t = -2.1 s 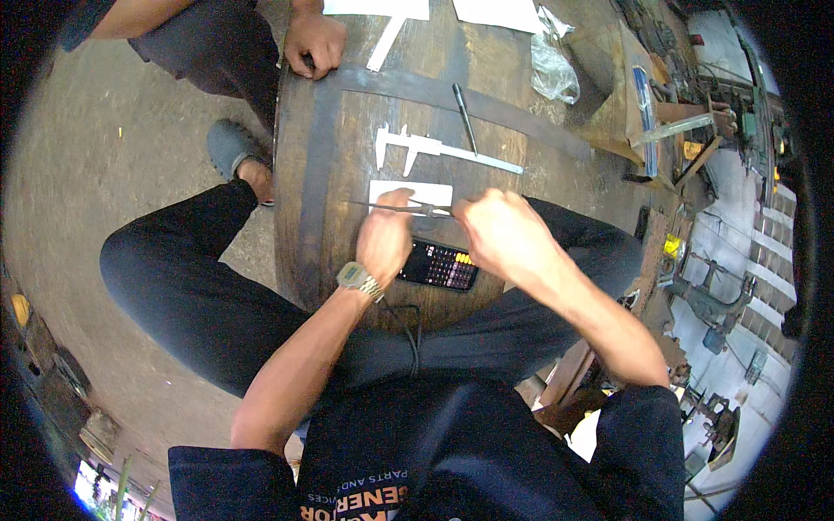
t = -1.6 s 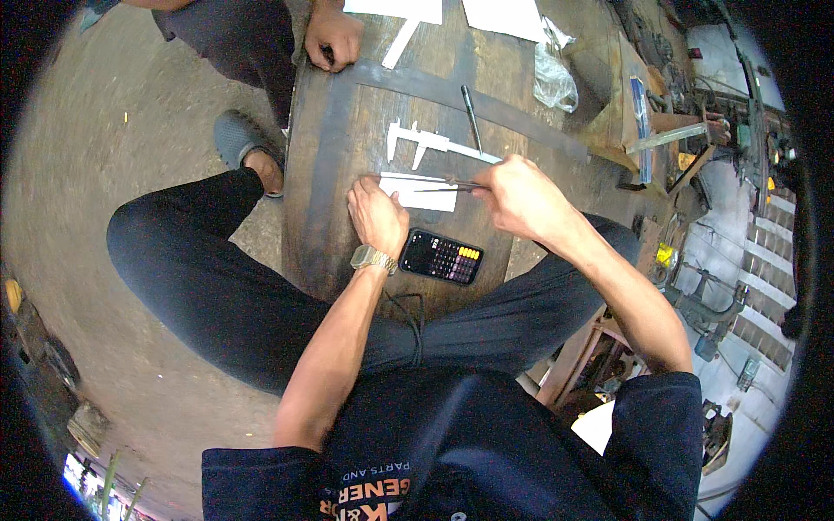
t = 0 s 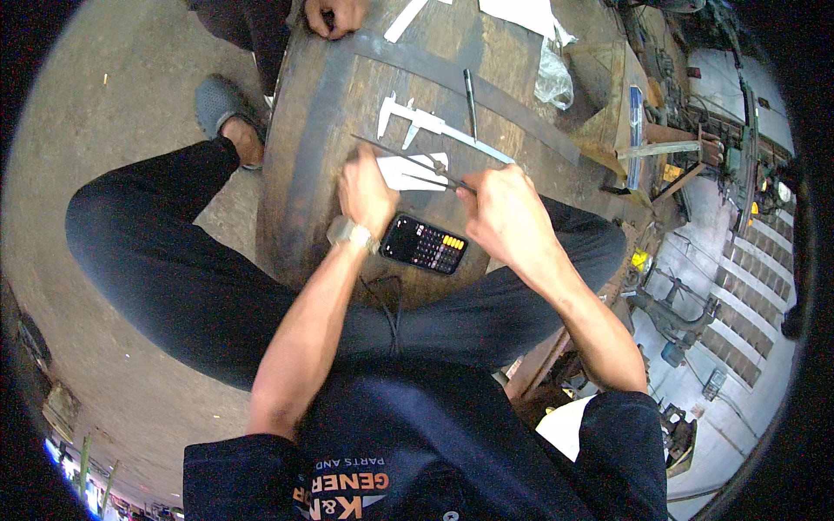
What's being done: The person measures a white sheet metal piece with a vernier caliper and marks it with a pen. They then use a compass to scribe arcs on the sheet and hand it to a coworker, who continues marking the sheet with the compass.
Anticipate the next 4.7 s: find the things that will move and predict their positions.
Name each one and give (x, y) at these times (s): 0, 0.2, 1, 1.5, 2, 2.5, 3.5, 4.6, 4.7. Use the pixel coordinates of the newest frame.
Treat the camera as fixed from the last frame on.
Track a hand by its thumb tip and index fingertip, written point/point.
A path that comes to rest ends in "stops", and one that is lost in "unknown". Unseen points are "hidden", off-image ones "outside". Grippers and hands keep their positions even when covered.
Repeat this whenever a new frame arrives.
small white rectangular sheet: (409, 172) (410, 170) (410, 169) (410, 169) (414, 173) (412, 173) (440, 144) (433, 100) (436, 94)
dark metal divider compass: (433, 175) (432, 173) (433, 171) (435, 171) (436, 172) (435, 174) (630, 149) (448, 135) (451, 135)
left hand: (381, 179)/(372, 158) (384, 189)/(377, 165) (383, 182)/(376, 160) (384, 185)/(375, 159) (388, 182)/(380, 159) (385, 180)/(382, 162) (425, 179)/(417, 148) (430, 119)/(424, 93) (430, 112)/(426, 87)
right hand: (467, 199)/(473, 197) (469, 197)/(475, 197) (468, 195)/(476, 198) (467, 191)/(475, 193) (467, 193)/(475, 194) (464, 198)/(471, 198) (623, 203)/(611, 201) (446, 168)/(455, 163) (452, 168)/(458, 163)

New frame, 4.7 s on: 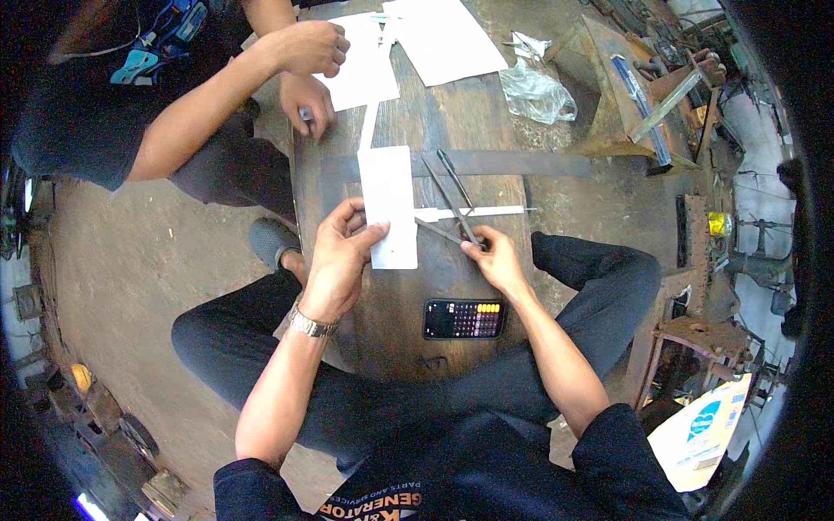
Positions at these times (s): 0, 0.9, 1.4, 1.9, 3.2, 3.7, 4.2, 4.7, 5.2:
small white rectangular sheet: (390, 206) (337, 178) (331, 178) (392, 246) (308, 292) (326, 234) (336, 222) (336, 216) (358, 202)
dark metal divider compass: (453, 212) (531, 294) (518, 293) (537, 304) (498, 288) (510, 296) (503, 296) (501, 289) (490, 274)
left hand: (388, 224)/(382, 203) (336, 201)/(310, 169) (344, 220)/(298, 177) (364, 243)/(352, 212) (347, 291)/(310, 252) (368, 246)/(337, 217) (383, 239)/(361, 222) (375, 236)/(346, 212) (393, 231)/(358, 200)
right hand: (465, 242)/(472, 233) (611, 372)/(629, 344) (588, 372)/(606, 346) (560, 345)/(580, 321) (575, 334)/(574, 315) (577, 364)/(585, 320) (535, 344)/(537, 300) (542, 325)/(536, 292) (508, 325)/(511, 275)

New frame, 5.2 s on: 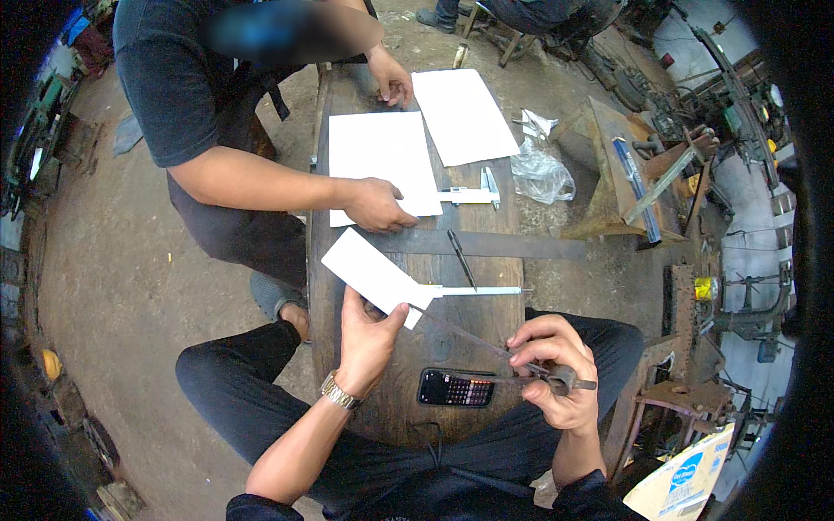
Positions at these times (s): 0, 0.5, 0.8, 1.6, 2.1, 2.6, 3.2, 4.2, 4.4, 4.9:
small white rectangular sheet: (377, 276) (405, 254) (397, 224) (371, 250) (377, 266) (376, 260) (351, 275) (331, 269) (332, 265) (341, 268)
dark metal divider compass: (502, 357) (510, 297) (542, 307) (537, 332) (542, 321) (533, 333) (550, 340) (540, 387) (539, 382) (523, 370)
left hand: (407, 307)/(376, 274) (414, 287)/(395, 247) (414, 261)/(394, 228) (399, 267)/(377, 236) (399, 274)/(382, 241) (385, 263)/(372, 235) (361, 278)/(352, 250) (357, 269)/(338, 246) (360, 269)/(341, 245) (370, 274)/(346, 245)
right hand: (515, 398)/(517, 358) (506, 324)/(508, 299) (534, 315)/(536, 298) (564, 334)/(561, 323) (571, 327)/(567, 316) (558, 342)/(558, 332) (598, 361)/(595, 343) (581, 421)/(586, 395) (580, 413)/(586, 395) (560, 397)/(566, 384)

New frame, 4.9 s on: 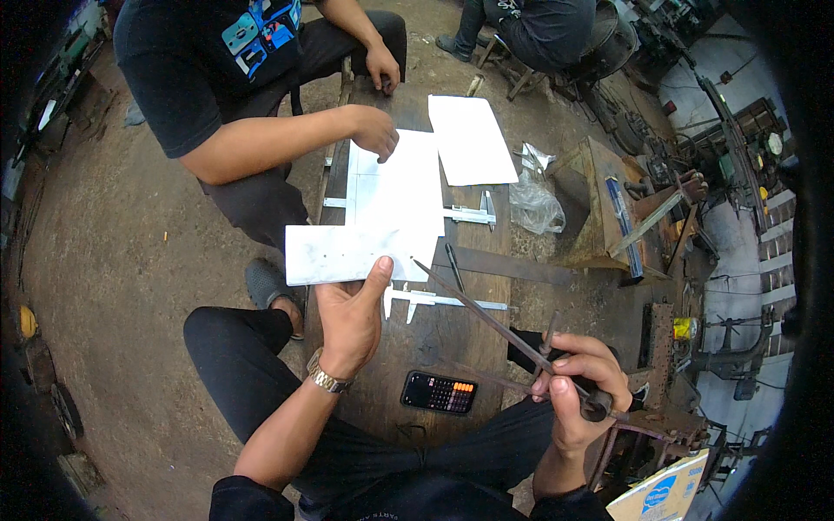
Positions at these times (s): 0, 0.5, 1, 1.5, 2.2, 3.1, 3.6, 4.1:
small white rectangular sheet: (360, 254) (360, 254) (362, 255) (361, 257) (363, 245) (387, 244) (418, 100) (418, 100)
dark metal divider compass: (519, 352) (518, 356) (514, 354) (514, 357) (599, 312) (579, 338) (523, 345) (494, 328)
left hand: (385, 262)/(365, 236) (394, 264)/(363, 241) (395, 265)/(369, 241) (405, 270)/(375, 237) (400, 274)/(357, 229) (406, 270)/(383, 231) (417, 274)/(411, 235) (456, 336)/(466, 325)
right hand: (551, 376)/(556, 365) (549, 380)/(555, 369) (546, 375)/(549, 366) (541, 382)/(547, 370) (641, 331)/(631, 316) (639, 339)/(614, 332) (541, 353)/(547, 338) (498, 340)/(510, 318)

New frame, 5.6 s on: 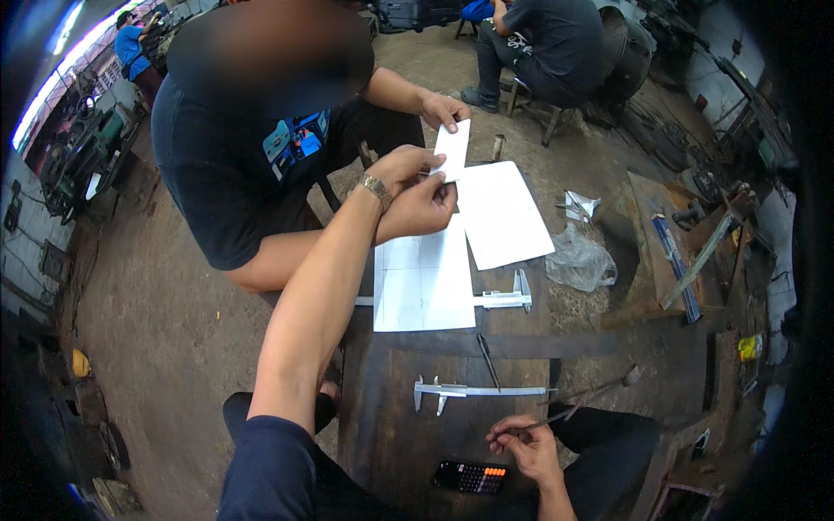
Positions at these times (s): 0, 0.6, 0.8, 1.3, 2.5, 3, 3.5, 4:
small white rectangular sheet: (450, 150) (485, 201) (486, 278) (413, 241) (422, 251) (423, 253) (424, 260) (424, 279)
dark metal divider compass: (573, 406) (573, 401) (599, 375) (513, 249) (448, 231) (433, 248) (430, 259) (509, 237)
left hand: (443, 157)/(441, 164) (475, 211)/(476, 210) (479, 272)/(467, 258) (410, 262)/(397, 234) (415, 262)/(417, 247) (418, 251)/(420, 237) (421, 257)/(424, 241) (426, 283)/(429, 268)
right hand: (498, 437)/(495, 433) (503, 418)/(499, 414) (529, 386)/(531, 382) (461, 280)/(466, 273) (426, 253)/(433, 245) (426, 247)/(431, 238) (425, 252)/(428, 243) (471, 282)/(478, 277)

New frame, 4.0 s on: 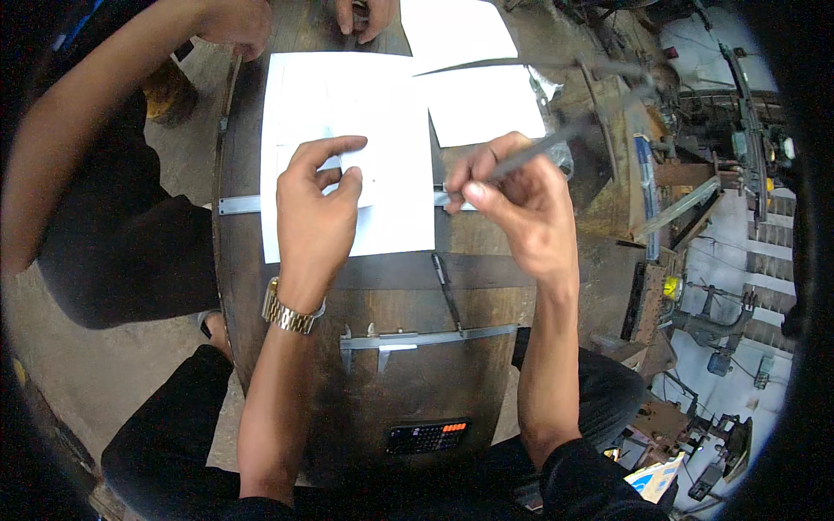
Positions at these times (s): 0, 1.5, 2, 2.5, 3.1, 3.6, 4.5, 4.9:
small white rectangular sheet: (349, 163) (530, 406) stops
dark metal divider compass: (560, 117) (530, 210) (516, 195) (631, 312) (508, 493) outside outside outside
left hand: (354, 169)/(358, 140) (445, 245)/(446, 243) (412, 248)/(418, 245) (557, 359)/(538, 320) (554, 479)/(535, 453) outside/(483, 492) outside/(459, 509) outside/(460, 506)
right hand: (462, 187)/(476, 176) (485, 221)/(473, 212) (579, 219)/(559, 201) (653, 335)/(635, 316) (526, 507)/(529, 477) outside/(495, 519) outside outside

